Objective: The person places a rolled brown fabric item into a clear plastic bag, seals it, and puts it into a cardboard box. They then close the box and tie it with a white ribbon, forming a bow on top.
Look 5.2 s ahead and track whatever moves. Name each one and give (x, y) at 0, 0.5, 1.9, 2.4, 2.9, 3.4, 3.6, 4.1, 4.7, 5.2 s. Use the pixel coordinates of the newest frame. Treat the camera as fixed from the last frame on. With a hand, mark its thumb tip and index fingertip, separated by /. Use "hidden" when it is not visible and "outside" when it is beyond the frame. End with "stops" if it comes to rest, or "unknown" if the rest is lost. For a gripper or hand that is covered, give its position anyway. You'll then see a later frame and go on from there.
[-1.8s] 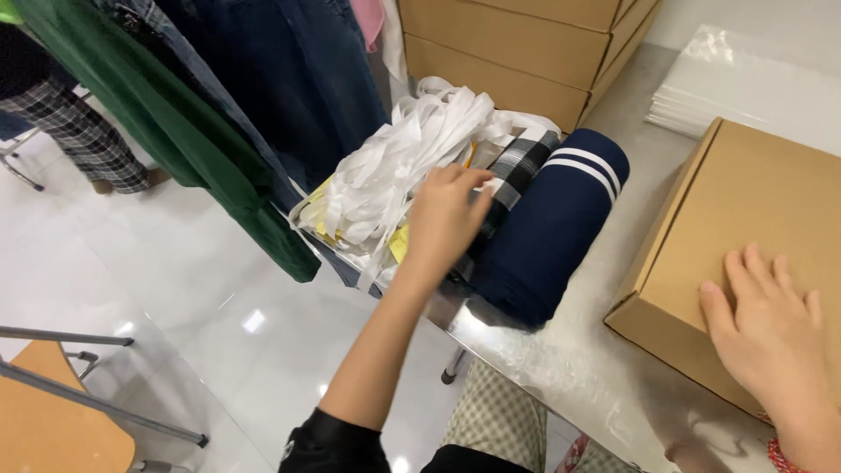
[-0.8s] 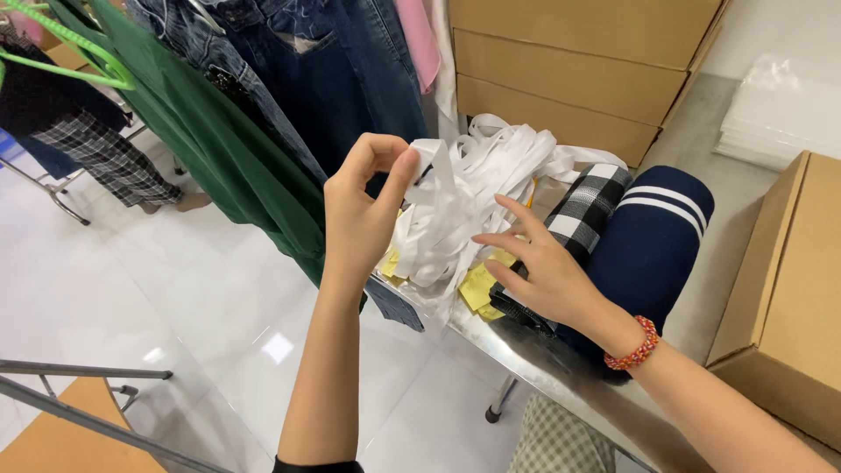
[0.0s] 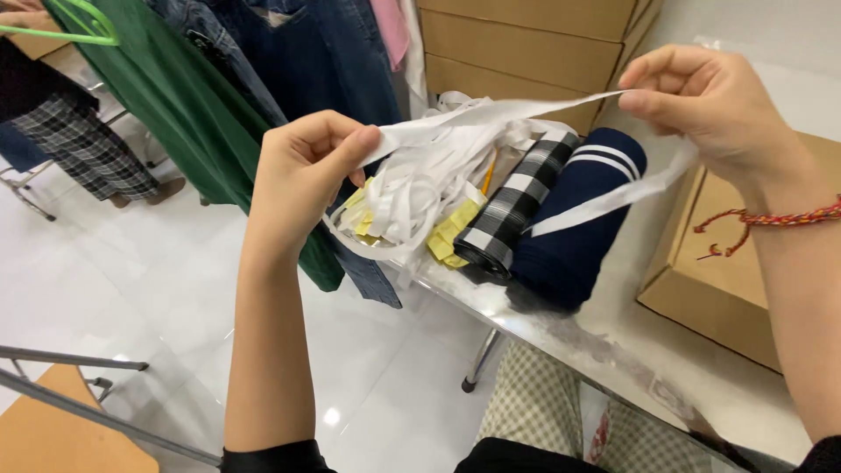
brown cardboard box: (736, 256) (736, 256) (736, 256) (736, 256) (736, 256) (736, 256) (736, 256) (736, 256) outside outside
white ribbon strip: (526, 109) (579, 187) outside outside outside outside outside outside outside outside
left hand: (371, 133)/(375, 145) (593, 130)/(581, 138) outside outside/(840, 123) (782, 130)/(777, 131) (802, 152)/(805, 153) (807, 199)/(815, 203) (810, 325)/(770, 312) (733, 239)/(711, 249) (728, 238)/(703, 241)
right hand: (627, 106)/(626, 88) (613, 86)/(553, 163) outside outside outside outside outside outside outside outside

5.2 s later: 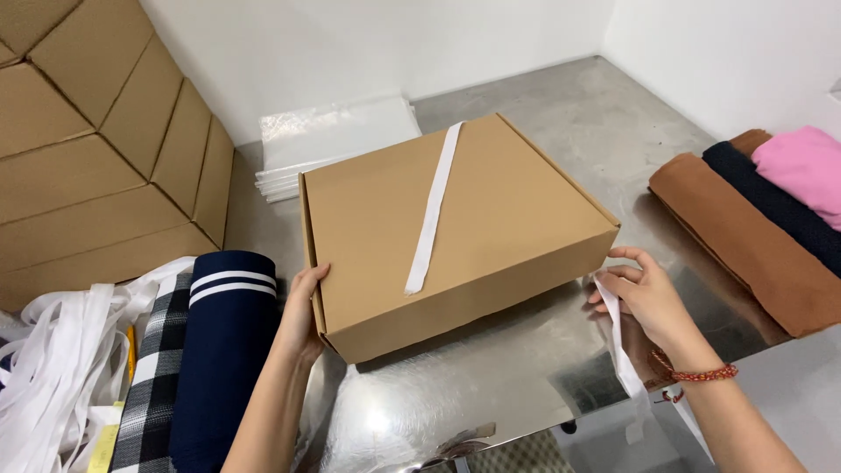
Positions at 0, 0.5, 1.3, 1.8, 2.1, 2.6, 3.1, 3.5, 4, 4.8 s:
brown cardboard box: (447, 223) (467, 192) (452, 221) stops
white ribbon strip: (435, 204) (447, 173) (435, 202) (405, 208) (404, 230) (434, 263) (441, 268) (441, 268) (438, 274) (448, 287)
left hand: (321, 269)/(329, 268) (327, 253)/(328, 255) (331, 269)/(331, 269) (336, 275)/(334, 269) (333, 275)/(331, 266) (331, 264)/(329, 261) (351, 267)/(319, 237) (457, 300)/(459, 263) (480, 355)/(509, 321) (515, 396)/(507, 393)
right hand: (602, 274)/(606, 257) (551, 309)/(543, 299) (503, 298)/(498, 268) (403, 313)/(399, 250) (428, 356)/(395, 302) (453, 375)/(429, 372) (561, 365)/(525, 352) (540, 399)/(523, 397) (528, 439)/(545, 438) (512, 347)/(495, 331)

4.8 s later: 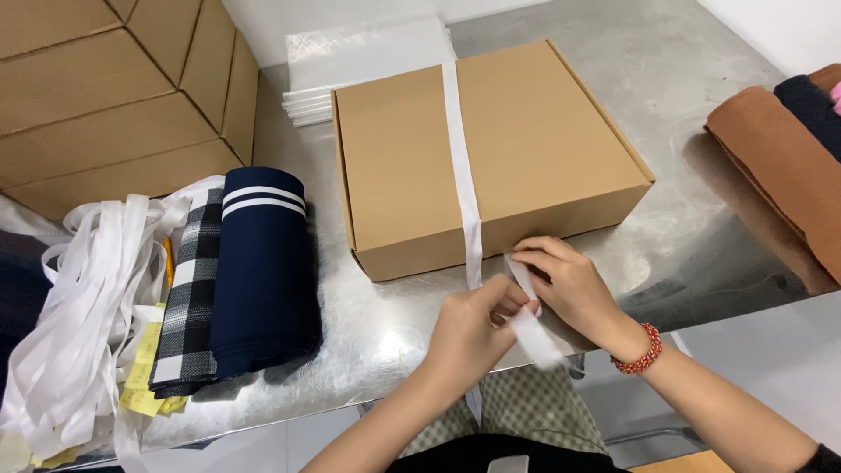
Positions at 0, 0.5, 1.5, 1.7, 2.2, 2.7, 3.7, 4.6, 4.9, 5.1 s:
white ribbon strip: (469, 210) (493, 188) (484, 174) (483, 175) (474, 176) (474, 151) (467, 142) (456, 130) (455, 131) (450, 132)
left hand: (530, 313)/(523, 310) (503, 136)/(501, 134) (500, 151)/(492, 156) (486, 122)/(488, 135) (467, 166)/(441, 141) (470, 172)/(438, 139) (457, 129)/(422, 113) (458, 105)/(455, 124) (433, 103)/(454, 118) (433, 107)/(451, 113)
right hand: (527, 275)/(512, 259) (521, 234)/(516, 228) (500, 185)/(501, 166) (486, 188)/(490, 197) (471, 133)/(472, 123) (443, 98)/(446, 95) (443, 96)/(443, 93) (417, 85)/(422, 84) (457, 81)/(460, 106) (451, 92)/(439, 89)

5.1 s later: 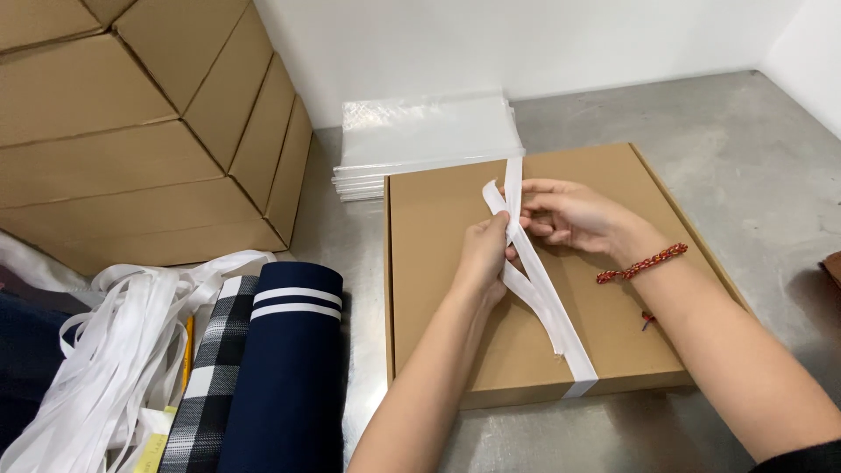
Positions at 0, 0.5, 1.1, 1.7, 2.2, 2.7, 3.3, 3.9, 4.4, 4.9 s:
white ribbon strip: (518, 234) (521, 237) (541, 240) (551, 247) (546, 262) (543, 264) (543, 246) (553, 246) (560, 241) (548, 249)
left hand: (504, 213)/(526, 221) (519, 217)/(531, 229) (539, 224)/(536, 250) (543, 240)/(531, 258) (525, 274)/(526, 259) (515, 261)/(510, 259) (502, 233)/(495, 235) (527, 219)/(519, 236) (538, 188)/(545, 212) (544, 238)/(551, 233)
right hand: (527, 197)/(514, 191) (523, 223)/(514, 220) (580, 223)/(576, 229) (579, 241)/(564, 228) (579, 262)/(550, 261) (574, 262)/(547, 259) (581, 253)/(590, 264) (574, 239)/(570, 257) (574, 215)/(562, 219) (557, 248)/(545, 240)

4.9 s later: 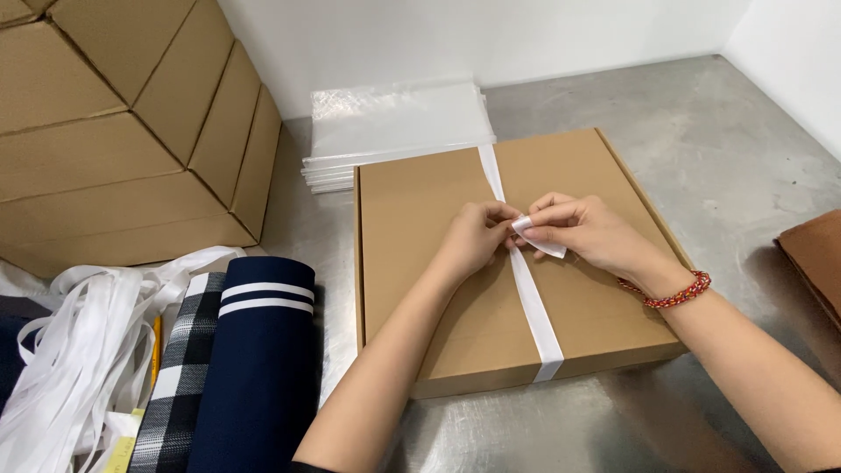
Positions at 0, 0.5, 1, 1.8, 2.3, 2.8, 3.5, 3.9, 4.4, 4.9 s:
white ribbon strip: (519, 236) (519, 240) (517, 242) (525, 247) (524, 234) (519, 220) (514, 210) (515, 215) (521, 226) (528, 227)
left hand: (515, 226)/(522, 221) (507, 231)/(522, 226) (511, 225)/(521, 222) (507, 262)/(502, 247) (514, 271)/(507, 243) (516, 262)/(501, 239) (514, 269)/(503, 226) (491, 272)/(480, 264) (448, 232)/(445, 227) (526, 214)/(506, 218)
right hand: (527, 236)/(515, 228) (530, 239)/(515, 236) (558, 228)/(557, 242) (538, 251)/(541, 234) (530, 222)/(531, 217) (518, 205)/(521, 200) (517, 186)/(514, 181) (522, 196)/(525, 187) (546, 229)/(547, 219) (548, 226)/(552, 223)

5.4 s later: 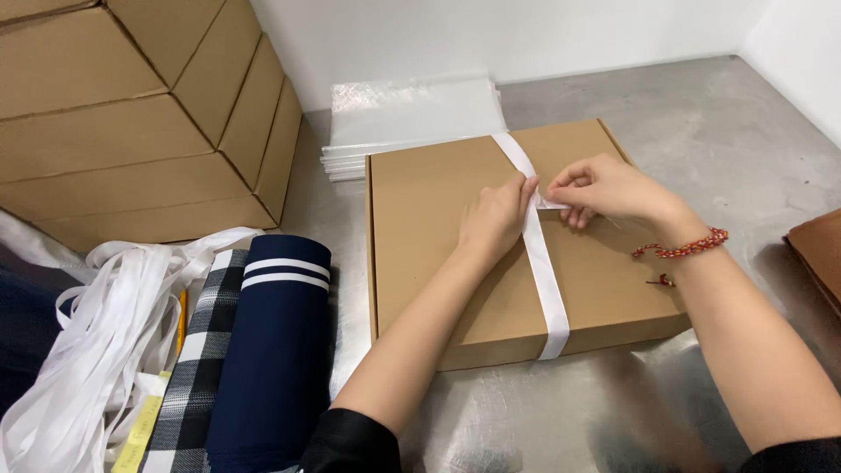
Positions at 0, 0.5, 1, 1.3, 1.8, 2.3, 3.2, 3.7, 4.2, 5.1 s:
white ribbon strip: (534, 208) (519, 220) (516, 221) (516, 218) (518, 217) (519, 221) (526, 211) (522, 211) (521, 208) (520, 223)
left hand: (534, 183)/(520, 202) (508, 227)/(504, 224) (498, 225)/(493, 220) (496, 219)/(489, 214) (496, 217)/(485, 213) (505, 210)/(495, 225) (518, 203)/(525, 206) (516, 206)/(521, 200) (515, 200)/(516, 193) (529, 213)/(529, 203)
right hand: (551, 197)/(553, 199) (544, 221)/(531, 202) (545, 223)/(520, 220) (548, 220)/(549, 228) (543, 225)/(554, 236) (535, 223)/(537, 235) (531, 206)/(530, 212) (527, 208)/(524, 204) (530, 210)/(522, 204) (528, 217)/(515, 195)

